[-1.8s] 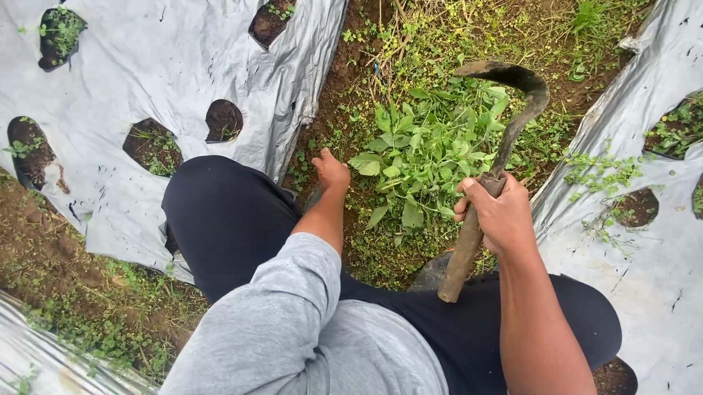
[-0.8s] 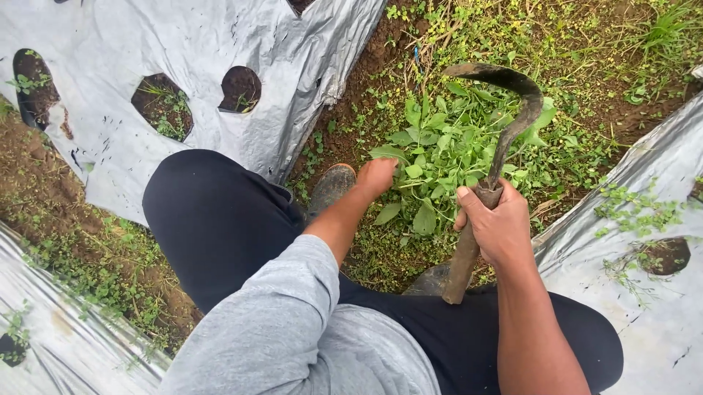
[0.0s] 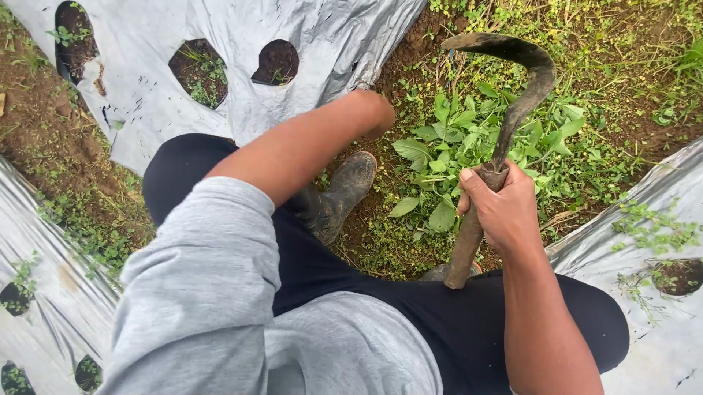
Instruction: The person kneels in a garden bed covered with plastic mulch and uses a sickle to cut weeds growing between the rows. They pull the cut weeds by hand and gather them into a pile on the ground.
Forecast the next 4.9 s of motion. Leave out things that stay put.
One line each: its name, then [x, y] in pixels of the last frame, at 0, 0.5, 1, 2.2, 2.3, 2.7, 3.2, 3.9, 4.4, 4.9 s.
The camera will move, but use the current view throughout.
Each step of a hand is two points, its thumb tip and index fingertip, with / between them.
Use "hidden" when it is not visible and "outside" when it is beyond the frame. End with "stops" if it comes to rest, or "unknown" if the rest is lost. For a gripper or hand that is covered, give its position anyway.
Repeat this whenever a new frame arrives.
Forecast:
sickle with wooden handle: [494, 170] [501, 191] [407, 170] [427, 167] [430, 169] [420, 166] [422, 169] [412, 166] stops
left hand: [370, 128]/[369, 128] [309, 168]/[311, 173] [327, 164]/[320, 173] [458, 153]/[454, 145] [464, 156]/[461, 140] [310, 188]/[311, 170] [329, 196]/[331, 195] [297, 208]/[310, 196] [317, 204]/[320, 202] [317, 214]/[313, 215]
right hand: [463, 169]/[470, 176] [473, 200]/[475, 204] [385, 181]/[382, 194] [402, 176]/[405, 181] [404, 177]/[407, 182] [396, 173]/[397, 181] [397, 177]/[398, 185] [388, 175]/[394, 180] [385, 177]/[385, 187] [386, 178]/[385, 190]

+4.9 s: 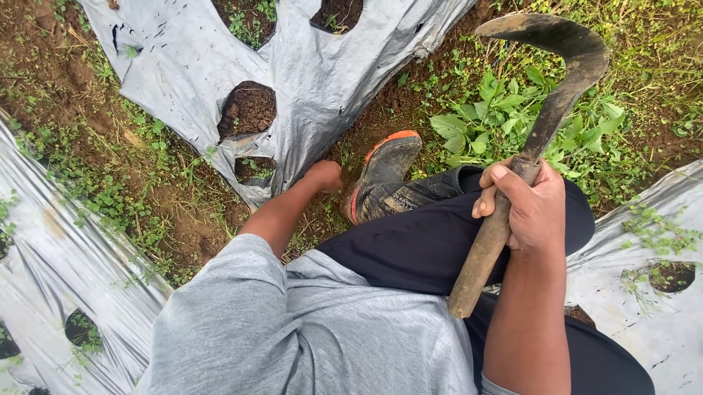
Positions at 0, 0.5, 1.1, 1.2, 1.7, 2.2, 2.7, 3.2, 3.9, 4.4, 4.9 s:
sickle with wooden handle: [525, 163] [525, 166] [528, 165] [529, 165] [529, 163] [504, 162] [479, 158] [450, 158] [448, 158] [443, 155] [443, 164]
left hand: [338, 185]/[332, 185] [348, 163]/[354, 156] [374, 139]/[377, 139] [404, 130]/[404, 127] [412, 152]/[418, 143] [321, 220]/[323, 220] [290, 217]/[288, 211] [277, 169]/[268, 161] [255, 221]/[261, 208] [285, 218]/[289, 203] [304, 208]/[303, 210]
right hand: [493, 169]/[486, 181] [491, 171]/[485, 181] [492, 171]/[489, 181] [493, 170]/[489, 181] [493, 168]/[487, 179] [470, 167]/[470, 178] [447, 166]/[454, 171] [419, 169]/[425, 175] [418, 170]/[424, 172] [416, 168]/[421, 170] [409, 177]/[412, 187]

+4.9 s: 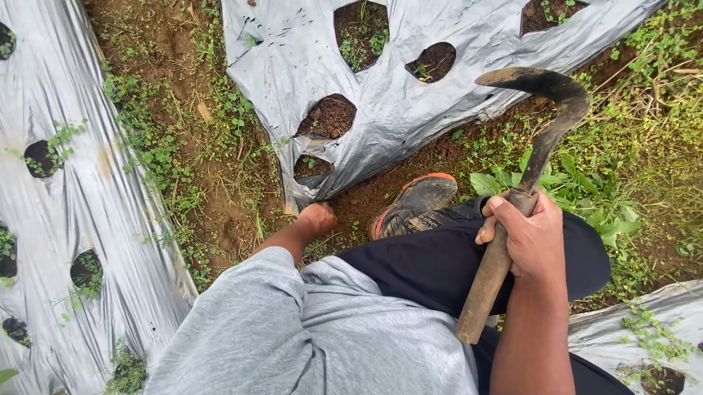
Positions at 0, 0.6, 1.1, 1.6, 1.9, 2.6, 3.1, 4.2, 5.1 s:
sickle with wooden handle: [523, 196] [518, 196] [512, 196] [513, 193] [510, 188] [506, 185] [509, 188] [480, 180] [562, 186]
tuft of thin weeds with roots: hidden hidden [325, 164] [327, 156] [329, 152] [333, 139] [298, 171] hidden hidden
left hand: [331, 220]/[328, 222] [320, 230]/[320, 227] [328, 173]/[327, 170] [327, 235]/[333, 217] [331, 224]/[326, 227] [336, 114]/[324, 125] [290, 172]/[273, 176] [227, 249]/[222, 261] [492, 118]/[513, 103]
right hand: [488, 201]/[488, 210] [483, 199]/[484, 208] [477, 200]/[479, 209] [477, 198]/[479, 205] [476, 196]/[476, 203] [471, 190]/[473, 197] [474, 190]/[477, 200] [447, 188]/[451, 197] [525, 181]/[517, 190]

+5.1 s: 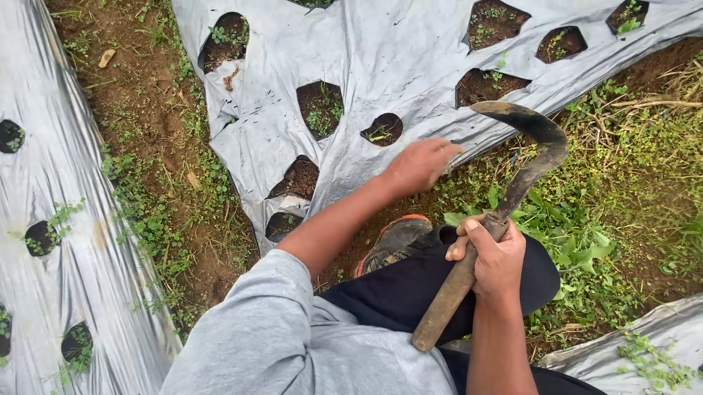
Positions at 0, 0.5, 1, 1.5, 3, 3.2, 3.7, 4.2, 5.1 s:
sickle with wooden handle: [497, 222] [463, 197] [459, 187] [459, 188] [467, 194] [476, 198] [617, 255] [533, 232] [479, 204]
small bunch of leafy weeds: [322, 116] [315, 107] [309, 98] [303, 90] [305, 108] [333, 100] [562, 175] hidden hidden
left hand: [442, 164]/[457, 149] [335, 127]/[336, 91] [335, 112]/[336, 106] [306, 91]/[303, 89] [304, 110]/[307, 105] [332, 104]/[336, 99] [540, 174]/[566, 172] [413, 146]/[421, 137] [320, 130]/[320, 128]
right hand: [465, 220]/[461, 229] [434, 201]/[433, 208] [432, 191]/[431, 199] [432, 191]/[431, 197] [443, 197]/[443, 206] [451, 199]/[449, 208] [577, 243]/[566, 250] [501, 228]/[494, 236] [452, 209]/[450, 212]

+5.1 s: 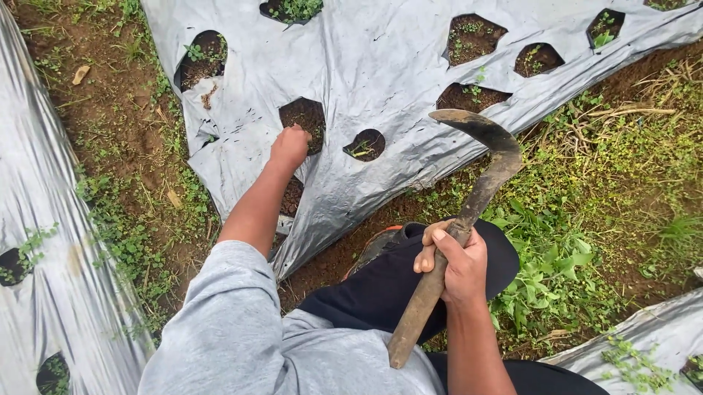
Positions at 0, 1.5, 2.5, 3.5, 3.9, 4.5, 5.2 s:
sickle with wooden handle: [460, 229] [454, 227] [454, 230] [487, 258] [484, 255] [555, 278] outside
pale green weed sprig: [361, 150] [361, 150] [361, 150] [368, 145] [371, 143] [437, 148] [701, 306]
left hand: [304, 145]/[304, 143] [293, 123]/[287, 118] [297, 119]/[293, 119] [364, 157]/[364, 147] [363, 141]/[361, 142] [435, 129]/[437, 121] [662, 298]/[676, 296]
right hand: [433, 234]/[432, 237] [429, 236]/[431, 238] [430, 236]/[430, 239] [462, 258]/[464, 260] [456, 256]/[458, 260] [526, 271]/[528, 274] [682, 340]/[690, 339]

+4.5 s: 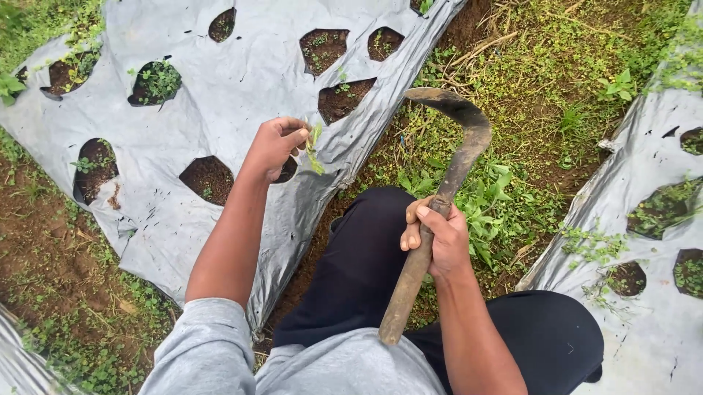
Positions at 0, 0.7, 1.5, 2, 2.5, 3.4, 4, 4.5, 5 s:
sickle with wooden handle: [440, 204] [584, 220] [569, 226] [588, 226] [591, 227] [590, 225] [588, 223] stops
pale green weed sprig: [313, 148] [558, 168] [581, 172] [578, 203] [576, 205] [575, 197] [564, 207] [562, 190] [563, 176]
left hand: [307, 134]/[307, 127] [523, 178]/[533, 172] [548, 173]/[554, 161] [551, 206]/[561, 189] [536, 215]/[558, 195] [533, 204]/[533, 201] [526, 214]/[525, 211] [526, 194]/[524, 192] [528, 185]/[526, 183]
right hand: [418, 210]/[421, 212] [553, 203]/[560, 199] [544, 214]/[548, 214] [565, 208]/[566, 208] [563, 209]/[564, 213] [563, 205]/[566, 211] [561, 204]/[563, 209] [560, 201]/[563, 204] [557, 202]/[560, 204]

